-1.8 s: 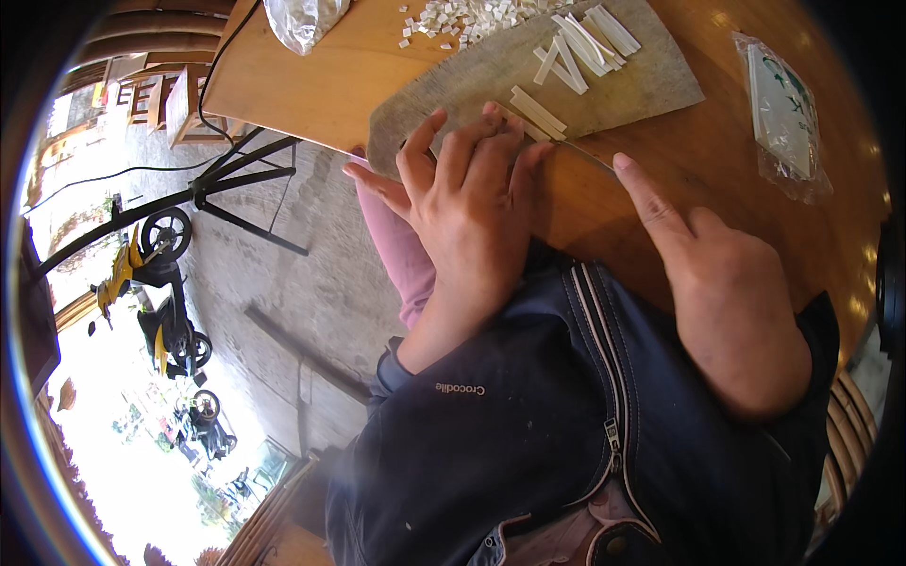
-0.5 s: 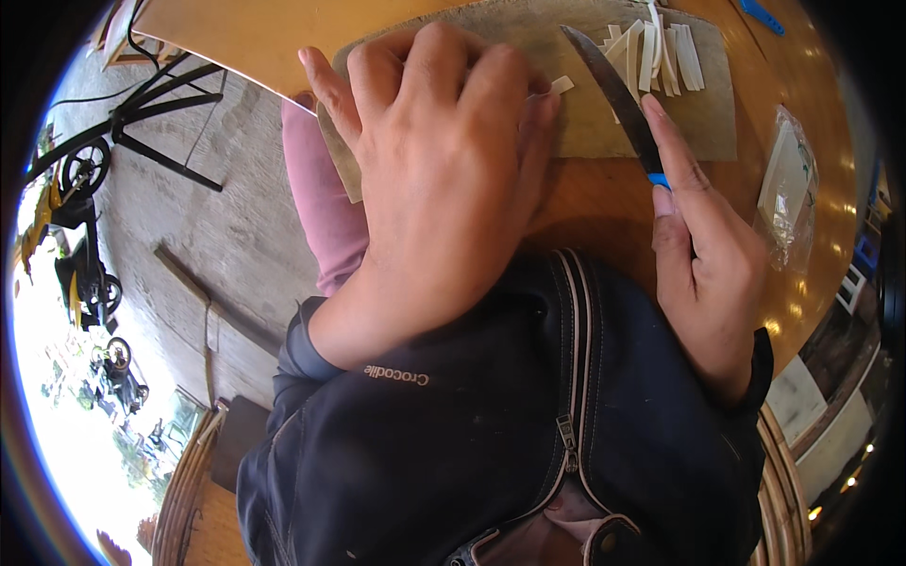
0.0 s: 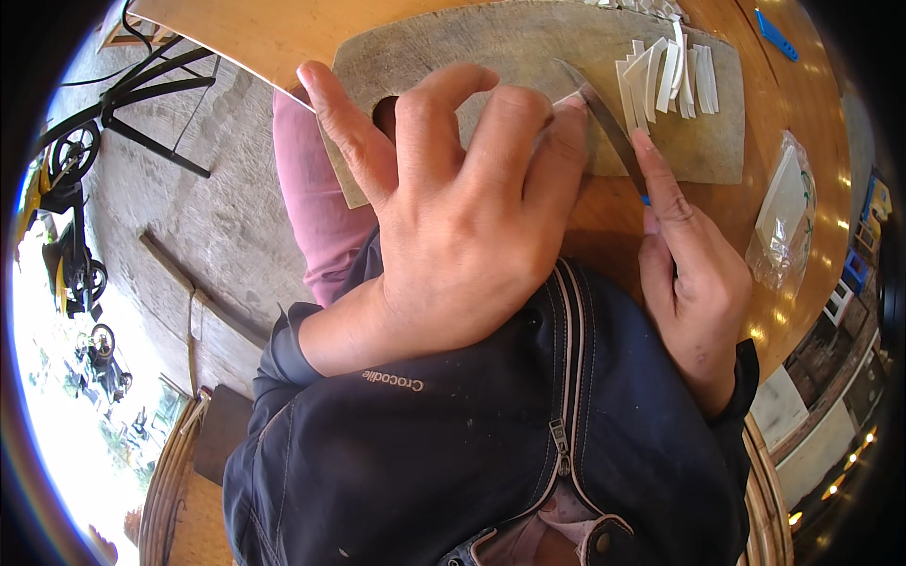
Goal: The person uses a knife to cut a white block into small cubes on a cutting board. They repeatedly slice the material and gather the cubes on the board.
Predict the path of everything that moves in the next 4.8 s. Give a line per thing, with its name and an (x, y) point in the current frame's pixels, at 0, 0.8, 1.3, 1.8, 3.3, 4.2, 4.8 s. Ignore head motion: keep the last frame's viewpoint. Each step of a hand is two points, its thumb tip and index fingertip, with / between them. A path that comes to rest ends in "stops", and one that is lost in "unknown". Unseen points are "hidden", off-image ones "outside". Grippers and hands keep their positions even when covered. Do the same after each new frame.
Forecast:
knife with blue handle: (631, 167) (627, 172) (621, 153) (642, 170) (621, 175) (610, 181) (604, 180)
thin white strip: (558, 106) (553, 106) (565, 105) (577, 99) (559, 103) (568, 96) (566, 97)
left hand: (543, 157)/(565, 113) (532, 171)/(552, 118) (542, 170)/(559, 124) (513, 161)/(536, 122) (521, 186)/(532, 146) (525, 187)/(529, 140) (504, 188)/(520, 149)
right hand: (664, 229)/(632, 137) (655, 236)/(629, 142) (648, 251)/(626, 151) (666, 229)/(646, 136) (650, 227)/(626, 145) (635, 244)/(609, 146) (637, 227)/(604, 154)

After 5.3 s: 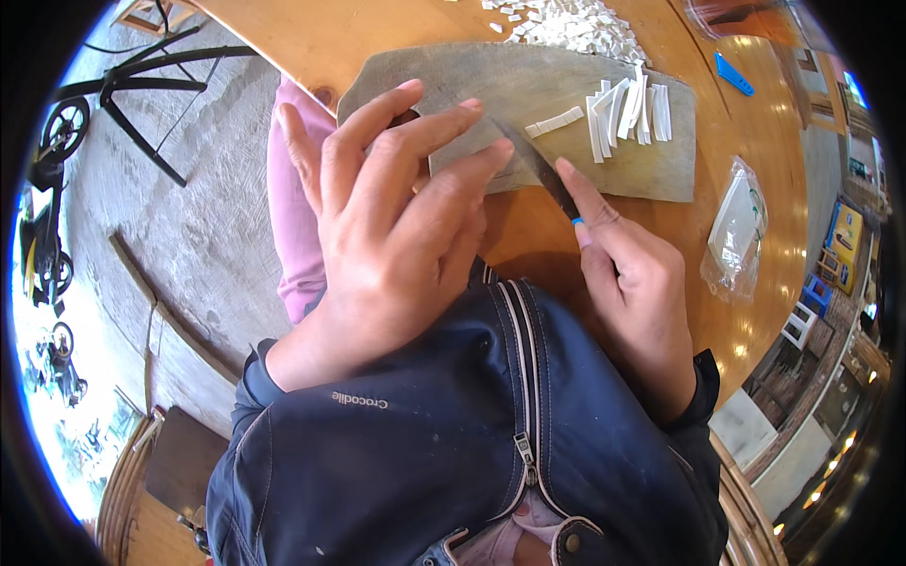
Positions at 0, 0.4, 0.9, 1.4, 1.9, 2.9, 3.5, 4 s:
knife with blue handle: (561, 195) (682, 156) (664, 162) (617, 164) (594, 180) (593, 184) stops
left hand: (450, 179)/(495, 150) (589, 116)/(576, 95) (551, 46)/(548, 39) (477, 172)/(494, 145) (520, 177)/(538, 129) (514, 183)/(539, 132) (499, 186)/(528, 137) (500, 184)/(532, 140)
right hand: (584, 238)/(564, 157) (671, 201)/(683, 135) (656, 202)/(673, 132) (628, 215)/(625, 136) (613, 235)/(600, 150) (619, 242)/(601, 159) stops

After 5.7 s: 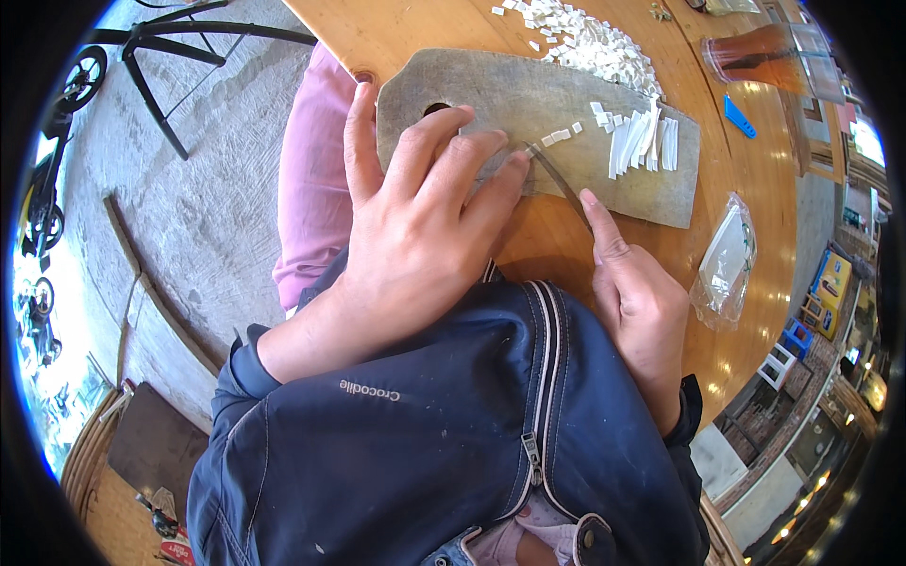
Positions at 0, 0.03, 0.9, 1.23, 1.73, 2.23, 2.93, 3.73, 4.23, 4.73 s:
knife with blue handle: (575, 204) (575, 204) (572, 213) (586, 216) (640, 179) (686, 183) (651, 192) (594, 202) stops
thin white strip: hidden hidden hidden hidden hidden hidden (540, 142) (522, 144) (518, 150) (518, 152)
left hand: (481, 198)/(517, 161) (480, 198)/(516, 161) (484, 200)/(511, 169) (481, 180)/(505, 154) (473, 159)/(507, 143) (587, 181)/(594, 151) (490, 156)/(497, 156) (505, 168)/(536, 142) (511, 175)/(537, 149) (502, 178)/(532, 152)
right hand: (603, 271)/(588, 192) (603, 272)/(587, 192) (595, 277)/(580, 196) (598, 260)/(593, 185) (641, 221)/(647, 161) (673, 220)/(690, 164) (649, 228)/(657, 169) (599, 253)/(607, 170) (602, 250)/(596, 171) (610, 252)/(600, 172)

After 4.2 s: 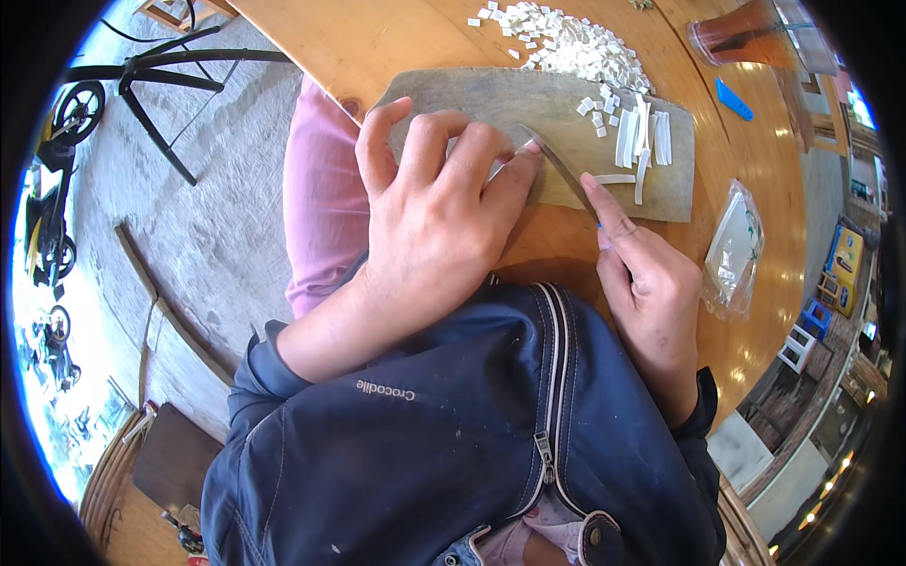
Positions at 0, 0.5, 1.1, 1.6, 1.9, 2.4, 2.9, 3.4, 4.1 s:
knife with blue handle: (583, 198) (587, 201) (582, 201) (578, 205) (583, 207) (570, 204) (571, 206) (558, 199) (553, 203)
left hand: (505, 183)/(528, 155) (496, 187)/(522, 159) (502, 193)/(505, 167) (493, 196)/(506, 170) (480, 196)/(506, 171) (483, 199)/(502, 181) (485, 175)/(483, 165) stops
right hand: (603, 249)/(587, 172) (611, 251)/(591, 173) (598, 251)/(587, 171) (604, 255)/(583, 182) (603, 255)/(586, 180) (601, 266)/(576, 187) (594, 253)/(576, 178) (587, 260)/(563, 184) (585, 261)/(557, 191)

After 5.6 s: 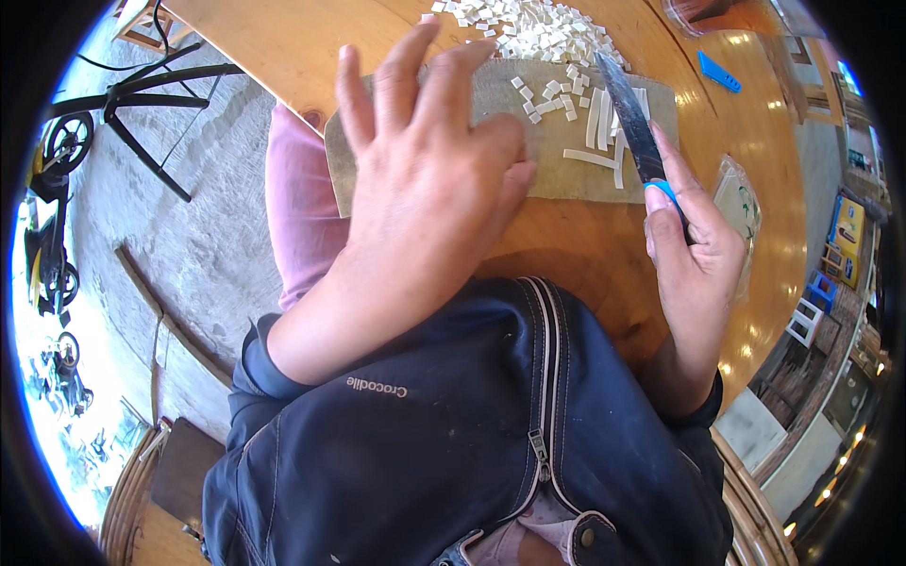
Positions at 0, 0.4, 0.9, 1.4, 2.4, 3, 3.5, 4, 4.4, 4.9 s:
knife with blue handle: (647, 156) (659, 149) (618, 168) (599, 169) (580, 174) (592, 175) (578, 179) (579, 183) (574, 179) (577, 190)
thin white strip: (589, 157) (600, 160) (514, 144) (515, 131) (509, 140) (506, 139) (504, 147) stops
left hand: (507, 167)/(499, 154) (561, 120)/(558, 101) (470, 146)/(466, 129) (482, 134)/(479, 108) (520, 197)/(528, 131) (510, 197)/(518, 131) (516, 200)/(520, 134) (510, 203)/(518, 135) (505, 207)/(510, 148) (499, 205)/(508, 146)
right hand: (646, 191)/(652, 131) (658, 187)/(667, 125) (629, 205)/(625, 141) (617, 204)/(604, 141) (608, 224)/(580, 148) (611, 222)/(593, 146) (607, 234)/(581, 152) (603, 229)/(582, 151) (604, 238)/(578, 158) (602, 238)/(577, 160)

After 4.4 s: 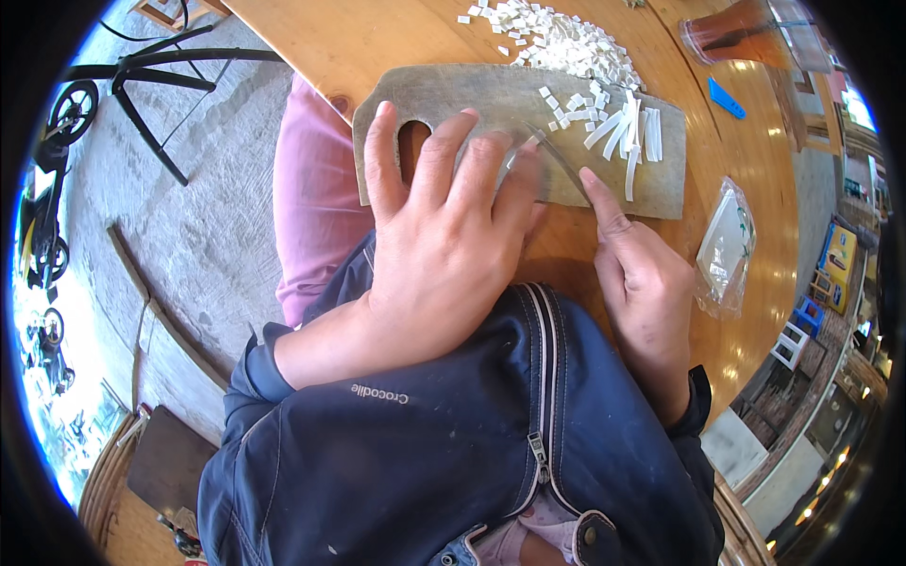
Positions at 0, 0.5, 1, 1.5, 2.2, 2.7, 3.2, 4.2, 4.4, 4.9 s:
knife with blue handle: (582, 190) (584, 200) (573, 193) (560, 208) (623, 197) (642, 198) (637, 198) (617, 177) (624, 181) (642, 193)
left hand: (514, 212)/(525, 154) (509, 209)/(523, 153) (503, 209)/(516, 156) (508, 211)/(510, 189) (549, 189)/(568, 154) (555, 198)/(577, 158) (550, 188)/(571, 167) (516, 174)/(529, 153) (542, 179)/(557, 160) (550, 202)/(569, 178)
right hand: (605, 248)/(588, 170) (604, 248)/(588, 171) (592, 242)/(578, 165) (572, 247)/(569, 176) (634, 221)/(618, 164) (648, 225)/(642, 168) (646, 228)/(639, 171) (615, 191)/(604, 152) (614, 188)/(608, 148) (645, 224)/(642, 172)

